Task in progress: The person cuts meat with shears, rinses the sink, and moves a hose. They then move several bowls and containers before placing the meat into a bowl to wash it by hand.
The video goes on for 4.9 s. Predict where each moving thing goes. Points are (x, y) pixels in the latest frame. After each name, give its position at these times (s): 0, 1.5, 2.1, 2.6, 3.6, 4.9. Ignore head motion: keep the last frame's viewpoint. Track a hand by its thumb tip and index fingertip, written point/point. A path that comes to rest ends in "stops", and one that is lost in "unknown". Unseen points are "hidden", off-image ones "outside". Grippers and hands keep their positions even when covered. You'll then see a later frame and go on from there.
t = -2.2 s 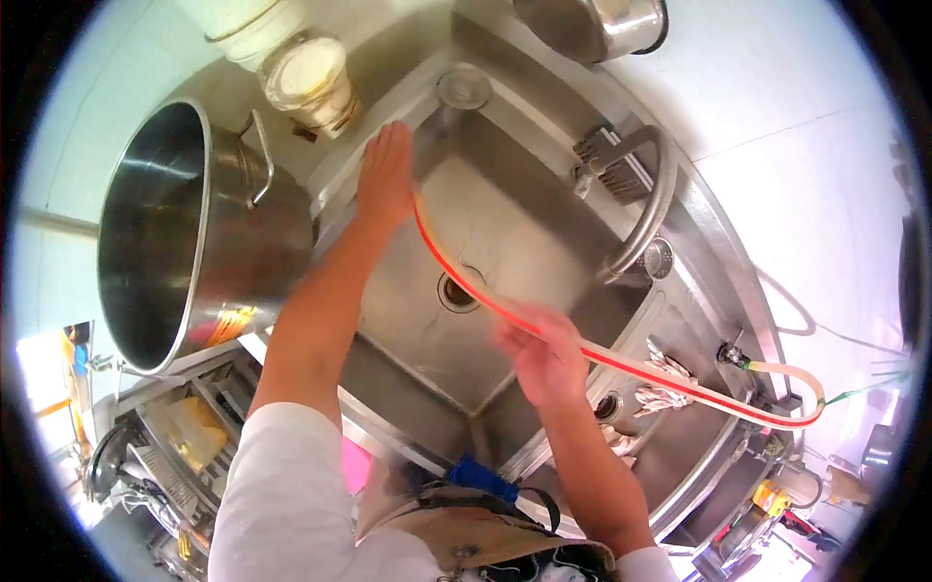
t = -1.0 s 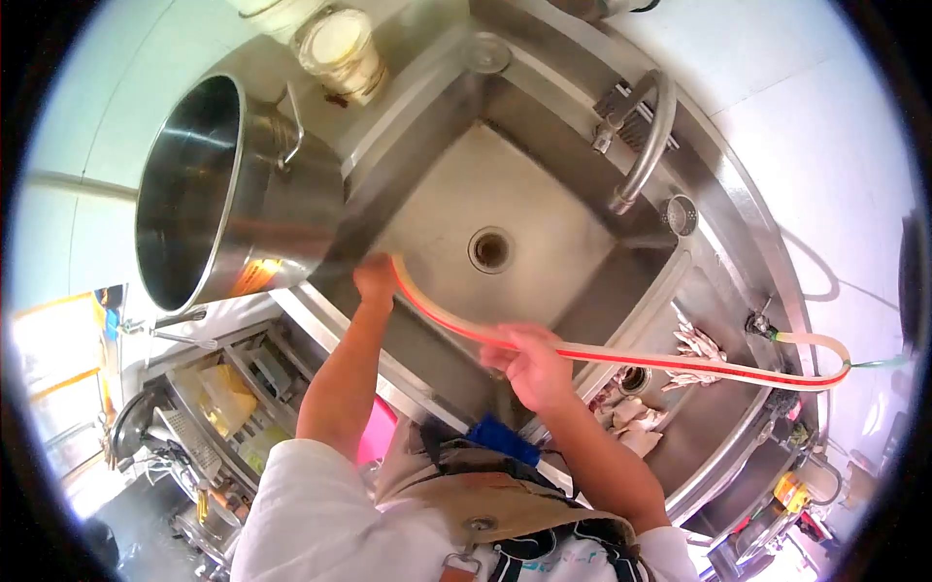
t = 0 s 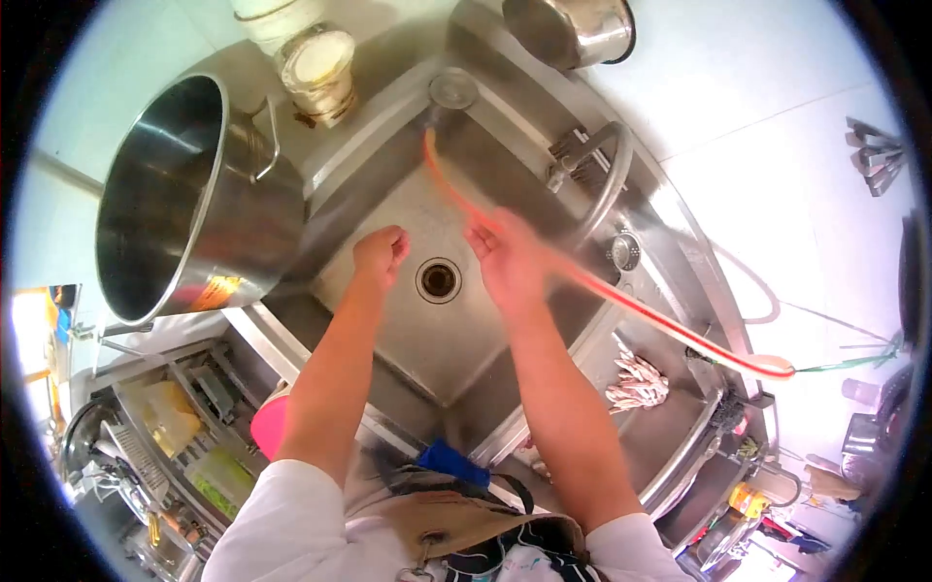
translucent hose with red stripe: (619, 298) (644, 454) (669, 466) (686, 437) (628, 468) (702, 444)
left hand: (400, 235)/(401, 236) (439, 381)/(436, 381) (497, 393)/(493, 400) (588, 279)/(589, 278) (436, 304)/(432, 310) (715, 371)/(704, 355)
right hand: (510, 220)/(501, 216) (531, 442)/(530, 444) (581, 434)/(570, 437) (638, 384)/(625, 382) (527, 429)/(506, 421) (563, 481)/(544, 482)

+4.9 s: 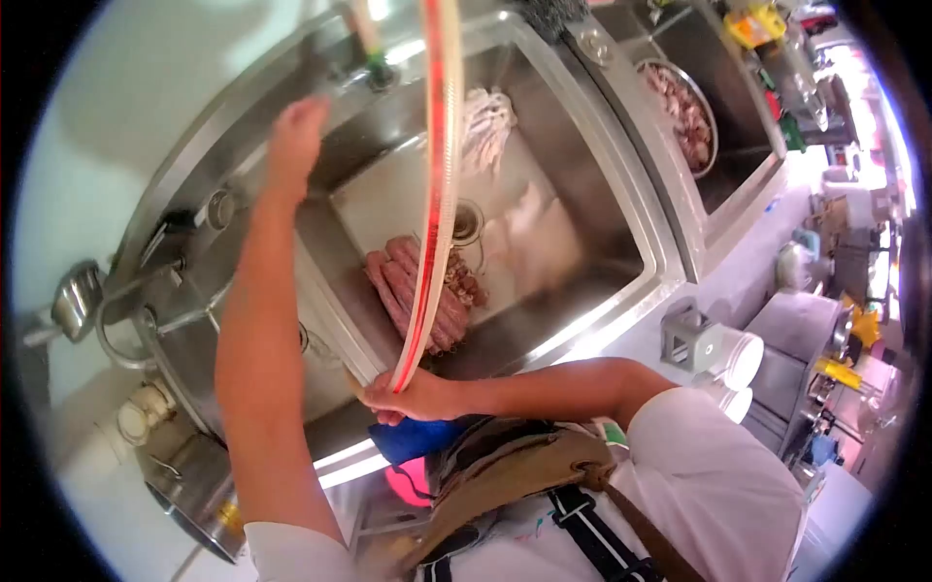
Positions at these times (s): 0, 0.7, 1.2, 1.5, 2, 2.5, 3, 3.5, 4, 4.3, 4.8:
translucent hose with red stripe: (443, 131) (649, 84) (661, 52) (590, 17) outside (503, 80) stops
left hand: (321, 100)/(318, 106) (342, 44)/(343, 54) (353, 55)/(351, 64) (327, 55)/(334, 59) (346, 100)/(345, 106) (384, 326)/(378, 299) (684, 309)/(676, 299) (767, 179)/(757, 177) (777, 134)/(773, 131) (815, 149)/(812, 146) (819, 174)/(815, 171)
right hand: (367, 401)/(374, 410) (553, 271)/(553, 292) (604, 175)/(599, 190) (558, 210)/(550, 219) (500, 226)/(505, 245) (556, 288)/(550, 301) (756, 353)/(750, 343) (834, 370)/(832, 359) unknown

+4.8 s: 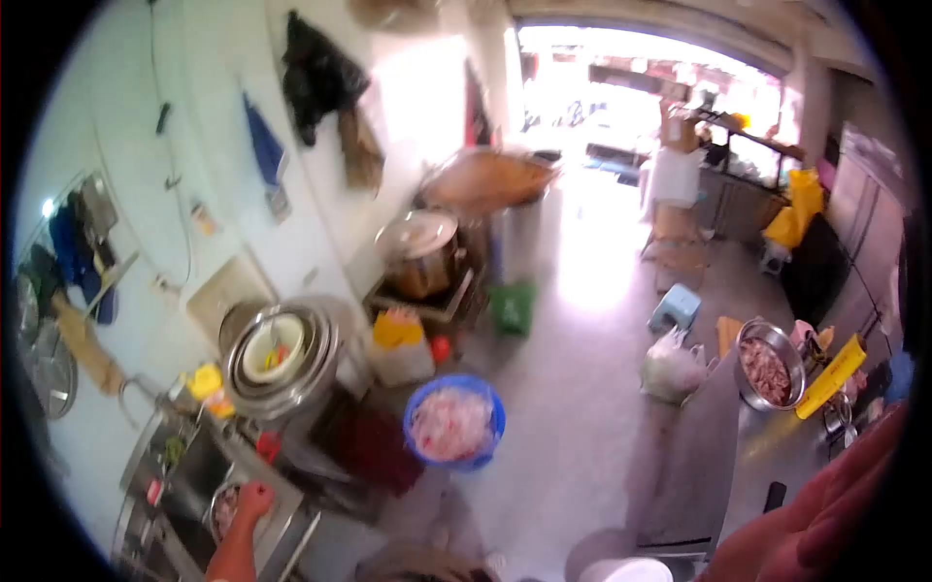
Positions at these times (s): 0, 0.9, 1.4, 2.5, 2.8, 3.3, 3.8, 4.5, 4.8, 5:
shiny steel mixing bowl: hidden hidden hidden hidden hidden (283, 377) (293, 369) (271, 365) (229, 383) (214, 447)
steel mesh colander: (275, 352) (275, 352) (275, 352) (284, 361) (278, 356) (288, 305) (320, 299) (307, 301) (295, 303) (284, 323)
cream plastic basket: (272, 349) (272, 349) (272, 349) (276, 357) (271, 355) (281, 297) (327, 293) (316, 296) (303, 296) (292, 316)
yellow and orange scissors: (277, 355) (277, 355) (277, 355) (276, 363) (272, 360) (277, 301) (330, 295) (318, 298) (305, 299) (293, 319)
left hand: (270, 491)/(267, 493) (258, 516)/(260, 522) (243, 507)/(241, 506) (242, 408)/(242, 415) (236, 393)/(236, 399) (250, 380)/(249, 385) (238, 373)/(238, 376) (223, 362)/(224, 363) (185, 391)/(183, 391) (178, 479)/(175, 477)
right hand: (772, 481)/(802, 439) (373, 431)/(379, 396) (273, 384)/(266, 369) (319, 335)/(324, 336) (305, 321)/(309, 322) (329, 292)/(327, 294) (366, 299)/(366, 300) (349, 297)/(350, 297) (334, 298)/(333, 298) (315, 311)/(316, 313)

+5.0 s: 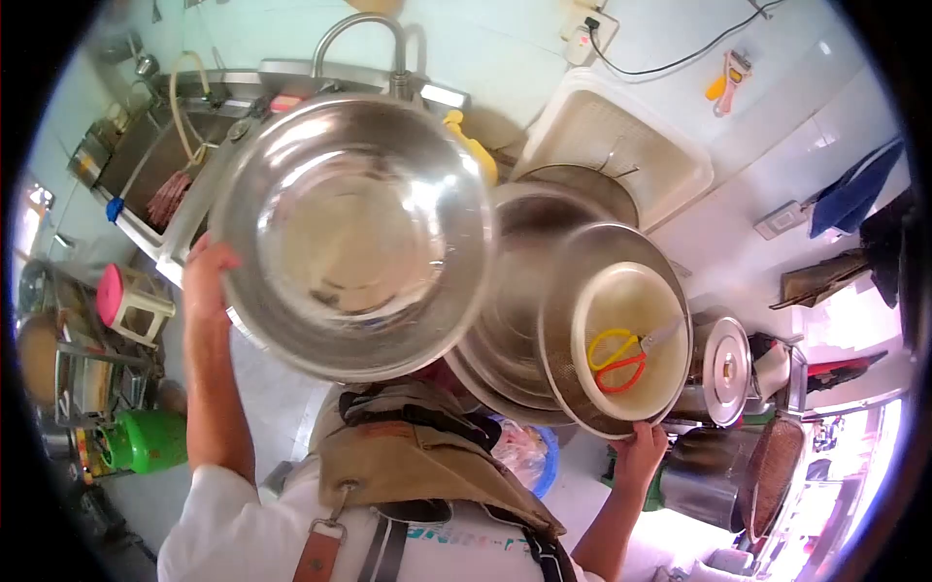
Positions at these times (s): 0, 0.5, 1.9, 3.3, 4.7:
shiny steel mixing bowl: (352, 237) (178, 304) (166, 237) (170, 238) (170, 244)
steel mesh colander: (616, 330) (549, 293) stops
cream plastic basket: (631, 342) (541, 287) stops
yellow and orange scissors: (626, 355) (527, 285) (508, 273) hidden hidden
red-handled kitchen shears: hidden hidden (416, 286) (227, 296) (442, 297)
left hand: (221, 257)/(225, 245) (128, 377)/(125, 382) (135, 292)/(137, 299) (121, 289)/(131, 297) (131, 280)/(135, 283)
right hand: (640, 417)/(637, 411) (598, 370)/(599, 367) (400, 296)/(418, 294) (210, 277)/(215, 281) (427, 285)/(440, 284)

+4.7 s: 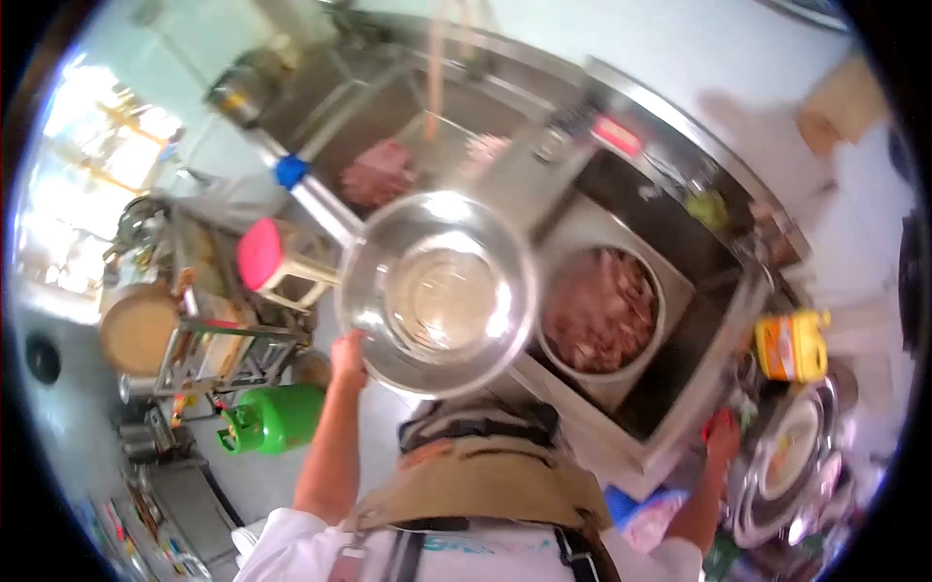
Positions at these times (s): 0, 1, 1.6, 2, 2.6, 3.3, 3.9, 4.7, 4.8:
shiny steel mixing bowl: (437, 294) (433, 294) (266, 229) (269, 227) (300, 191) (307, 197) (303, 114) (451, 225) (471, 234)
left hand: (361, 335)/(363, 333) (351, 331)/(353, 319) (233, 281)/(230, 274) (242, 280)/(240, 280) (257, 247)/(254, 247) (262, 243)/(261, 238) (262, 151)/(261, 156) (356, 247)/(351, 245) (375, 256)/(371, 251)
right hand: (721, 420)/(726, 417) (515, 333)/(513, 329) (432, 356)/(439, 356) (444, 303)/(448, 307) (475, 245)/(478, 246) (442, 236)/(449, 239) (412, 297)/(422, 301) (585, 327)/(590, 327) (589, 303)/(599, 291)

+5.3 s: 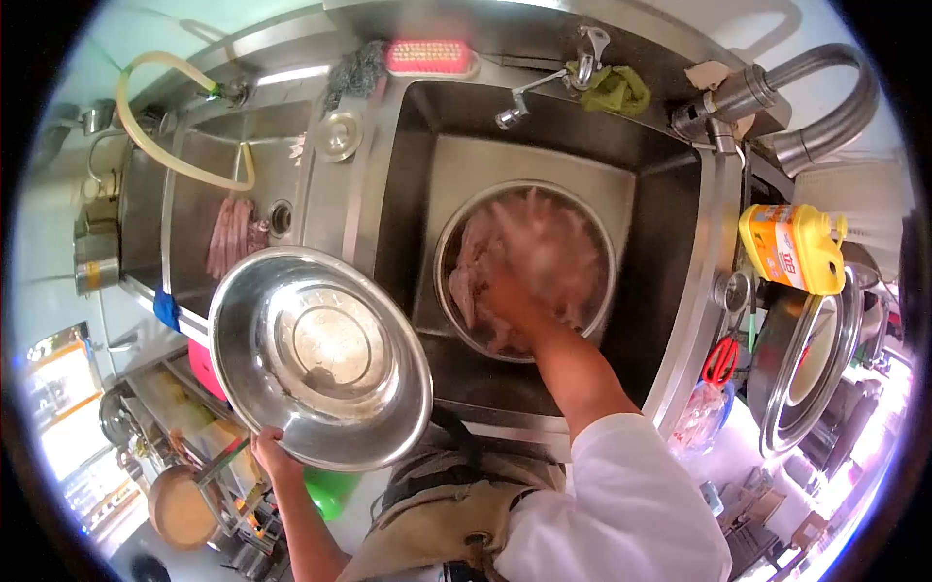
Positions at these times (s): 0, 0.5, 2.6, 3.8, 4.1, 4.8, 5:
shiny steel mixing bowl: (320, 356) (308, 357) (252, 348) (135, 301) (137, 299) (176, 288) (176, 288)
left hand: (275, 436)/(270, 433) (268, 425)/(267, 423) (259, 418)/(254, 398) (158, 349)/(162, 349) (148, 351)/(152, 354) (498, 315)/(502, 295) (517, 318)/(523, 303)
right hand: (487, 276)/(489, 245) (548, 265)/(564, 244) (538, 327)/(543, 305) (525, 327)/(528, 325) (532, 329)/(536, 318) (546, 291)/(559, 287) (544, 284)/(551, 279)

